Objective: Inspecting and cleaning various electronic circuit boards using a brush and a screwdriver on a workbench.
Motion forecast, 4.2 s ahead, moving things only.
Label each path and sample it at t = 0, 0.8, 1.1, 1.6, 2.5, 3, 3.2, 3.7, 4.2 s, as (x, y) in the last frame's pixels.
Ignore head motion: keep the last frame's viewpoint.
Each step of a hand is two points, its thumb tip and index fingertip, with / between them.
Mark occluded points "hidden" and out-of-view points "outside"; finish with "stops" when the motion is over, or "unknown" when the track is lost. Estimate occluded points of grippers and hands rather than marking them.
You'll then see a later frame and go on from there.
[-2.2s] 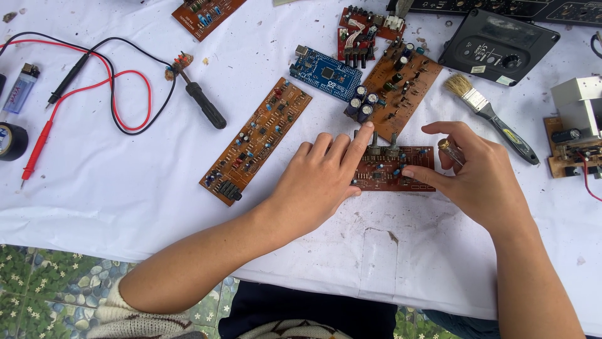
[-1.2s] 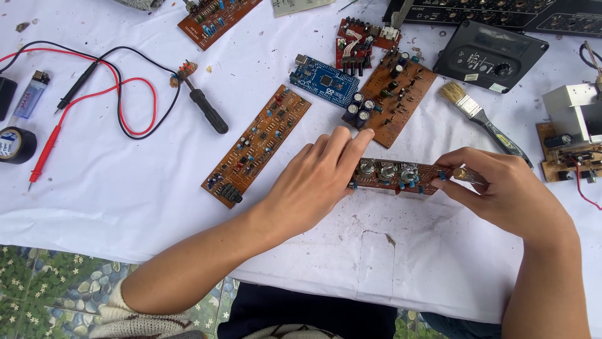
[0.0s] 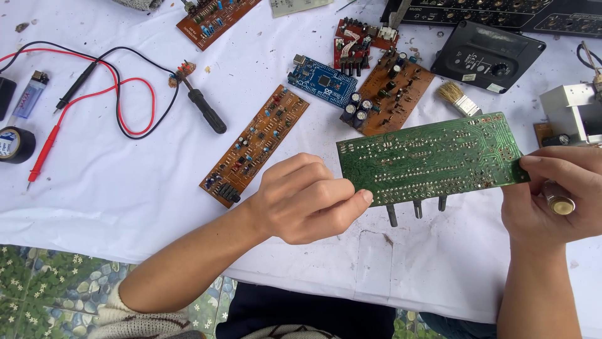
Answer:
red-brown circuit board with three knobs and green underside: (430, 159) (443, 184) (442, 187) (431, 189) (416, 178) (408, 175) (407, 177) (406, 181) (406, 183)
clear tester screwdriver with brass cap: (556, 197) (562, 216) (561, 214) (548, 211) (523, 205) (507, 204) (503, 204) (498, 207) (500, 208)
left hand: (361, 190)/(365, 196) (374, 211)/(366, 173) (363, 225)/(365, 172) (370, 229)/(398, 174) (385, 238)/(410, 194) (387, 239)/(419, 199) (382, 254)/(423, 201) (373, 283)/(424, 196) (376, 294)/(425, 196)
right hand: (515, 157)/(534, 164) (518, 167)/(542, 176) (521, 170)/(537, 175) (508, 165)/(525, 171) (496, 164)/(490, 167) (473, 163)/(479, 168) (469, 168)/(474, 169) (469, 169)/(468, 171) (468, 172)/(468, 173)

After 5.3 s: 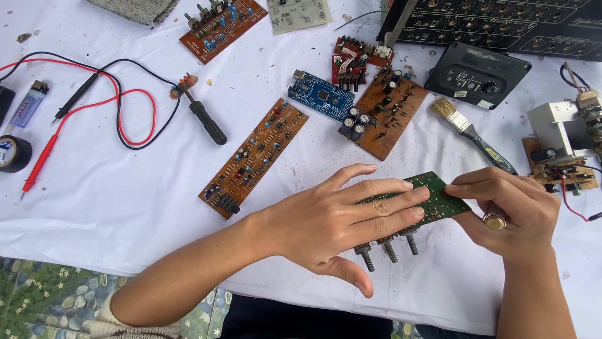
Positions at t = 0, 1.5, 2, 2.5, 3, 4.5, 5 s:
red-brown circuit board with three knobs and green underside: (400, 202) (398, 200) (394, 189) (409, 175) (384, 188) (379, 190) (381, 192)
clear tester screwdriver with brass cap: (495, 218) (496, 210) (504, 208) (507, 189) (458, 184) (447, 160) (460, 166)
left hand: (373, 297)/(419, 212) (357, 271)/(406, 177) (265, 166)/(383, 132) (354, 171)/(372, 164) (371, 185)/(357, 172) (358, 212)/(347, 160) (359, 212)/(359, 150)
right hand: (449, 192)/(453, 193) (456, 195)/(455, 190) (453, 193)/(461, 192) (466, 165)/(485, 175) (431, 179)/(441, 191) (452, 155)/(469, 154) (478, 162)/(487, 156)

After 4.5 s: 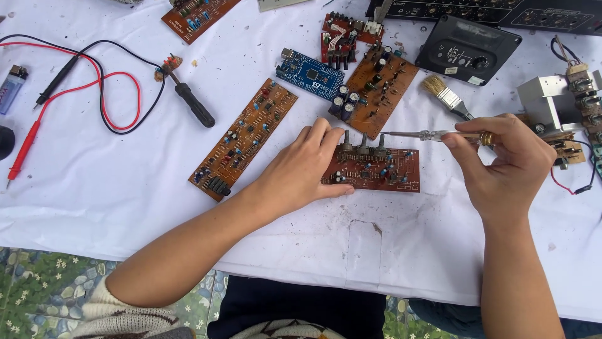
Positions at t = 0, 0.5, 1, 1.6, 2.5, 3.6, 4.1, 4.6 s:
clear tester screwdriver with brass cap: (438, 136) (451, 141) (447, 148) (443, 152) (442, 151) (424, 156) (425, 158) (435, 147)
left hand: (351, 191)/(340, 139) (352, 191)/(351, 128) (352, 191)/(349, 125) (353, 192)/(348, 127) (352, 192)/(349, 127) (352, 194)/(346, 130) (355, 200)/(346, 123) (331, 297)/(334, 298)
right hand: (443, 130)/(460, 128) (469, 136)/(478, 129) (464, 148)/(477, 136) (454, 161)/(469, 139) (458, 155)/(461, 136) (404, 159)/(402, 155) (404, 162)/(400, 158) (413, 147)/(412, 148)

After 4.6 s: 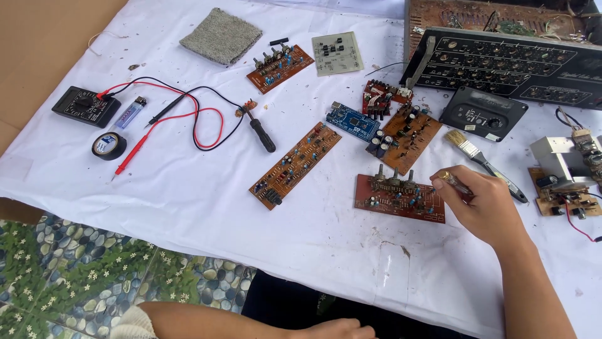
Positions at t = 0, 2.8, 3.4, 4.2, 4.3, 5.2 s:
clear tester screwdriver with brass cap: (458, 186) (478, 175) (507, 163) (501, 168) (497, 174) (465, 194)
right hand: (439, 184)/(439, 185) (457, 169)/(457, 171) (512, 153)/(503, 153) (486, 155)/(491, 172) (477, 160)/(482, 174) (451, 194)/(456, 200)

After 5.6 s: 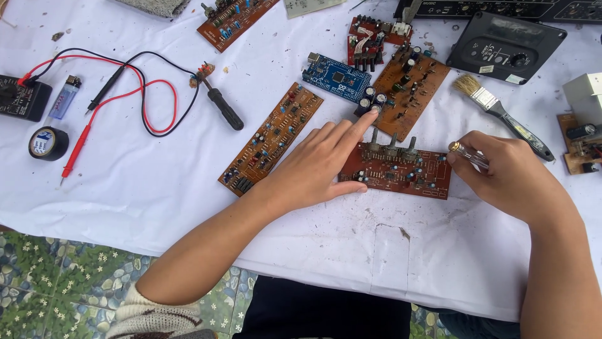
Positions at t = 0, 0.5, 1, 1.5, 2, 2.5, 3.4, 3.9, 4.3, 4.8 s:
red-brown circuit board with three knobs and green underside: (395, 170) (395, 170) (395, 170) (396, 157) (259, 54) (258, 62) stops
clear tester screwdriver with brass cap: (473, 157) (472, 156) (475, 154) (494, 142) (501, 130) (468, 146) (479, 140) (470, 160) stops
small red circuit board assembly with white ribbon cable: (373, 40) (373, 40) (373, 40) (373, 40) (373, 40) (373, 40) (373, 16) (399, 186) (392, 179) (403, 189)
left hand: (368, 191)/(372, 112) (377, 186)/(371, 109) (368, 203)/(372, 119) (363, 184)/(363, 105) (266, 86)/(217, 40) (369, 47)/outside (382, 12)/(360, 11) (387, 207)/(425, 117) (374, 198)/(397, 134) (389, 199)/(400, 142)
right hand: (456, 159)/(470, 166) (455, 159)/(473, 167) (457, 153)/(463, 156) (473, 135)/(461, 137) (484, 124)/(481, 124) (451, 144)/(456, 139) (461, 138)/(466, 135) (448, 152)/(452, 138) (428, 169)/(421, 158) (431, 178)/(417, 163)

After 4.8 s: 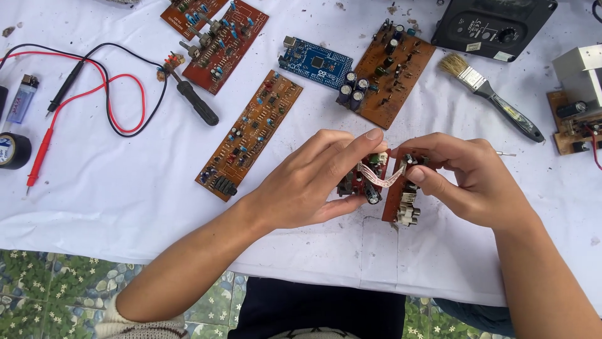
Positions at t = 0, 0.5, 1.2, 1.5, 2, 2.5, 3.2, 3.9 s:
small red circuit board assembly with white ribbon cable: (384, 184) (378, 187) (385, 208) (372, 197) (367, 190) (369, 191) (376, 193) (375, 197)
paintbrush with black handle: (490, 94) (490, 94) (507, 85) (473, 103) (485, 82) (454, 160) (476, 147) (457, 156)
left hand: (370, 194)/(374, 137) (374, 215)/(376, 147) (369, 227)/(386, 152) (356, 208)/(379, 141) (341, 189)/(369, 146) (344, 184)/(364, 169) (370, 242)/(386, 156) (375, 249)/(387, 141)
right hand: (412, 171)/(398, 155) (475, 106)/(475, 92) (507, 92)/(512, 83) (474, 105)/(488, 95) (514, 94)/(523, 89) (478, 124)/(472, 142) (516, 110)/(502, 135) (505, 118)/(500, 140)

